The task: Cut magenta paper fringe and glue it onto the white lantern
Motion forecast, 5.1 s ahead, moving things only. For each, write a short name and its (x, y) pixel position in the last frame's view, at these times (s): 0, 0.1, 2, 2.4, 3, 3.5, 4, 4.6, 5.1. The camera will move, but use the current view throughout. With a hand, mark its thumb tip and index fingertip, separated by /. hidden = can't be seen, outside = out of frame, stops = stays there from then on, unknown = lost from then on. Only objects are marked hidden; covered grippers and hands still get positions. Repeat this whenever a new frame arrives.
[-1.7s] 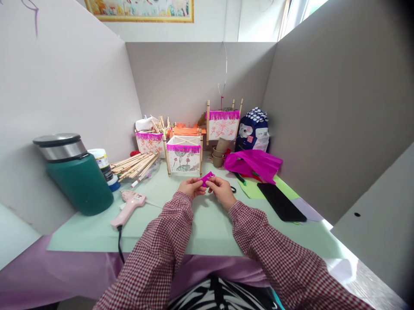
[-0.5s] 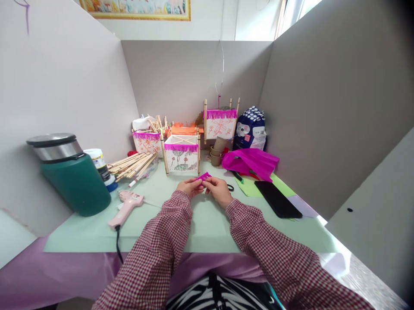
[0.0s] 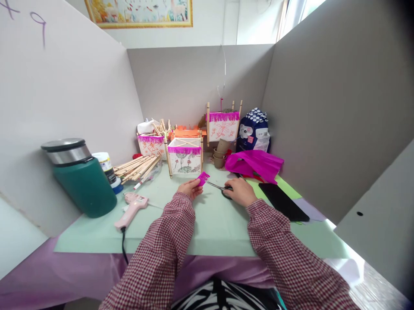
black-handled scissors: (222, 189) (222, 189) (209, 190) stops
left hand: (201, 180)/(199, 180) (200, 180)/(199, 180) (192, 176)/(192, 179) unknown
right hand: (224, 189)/(225, 187) (226, 192)/(225, 189) (211, 197)/(208, 189) stops

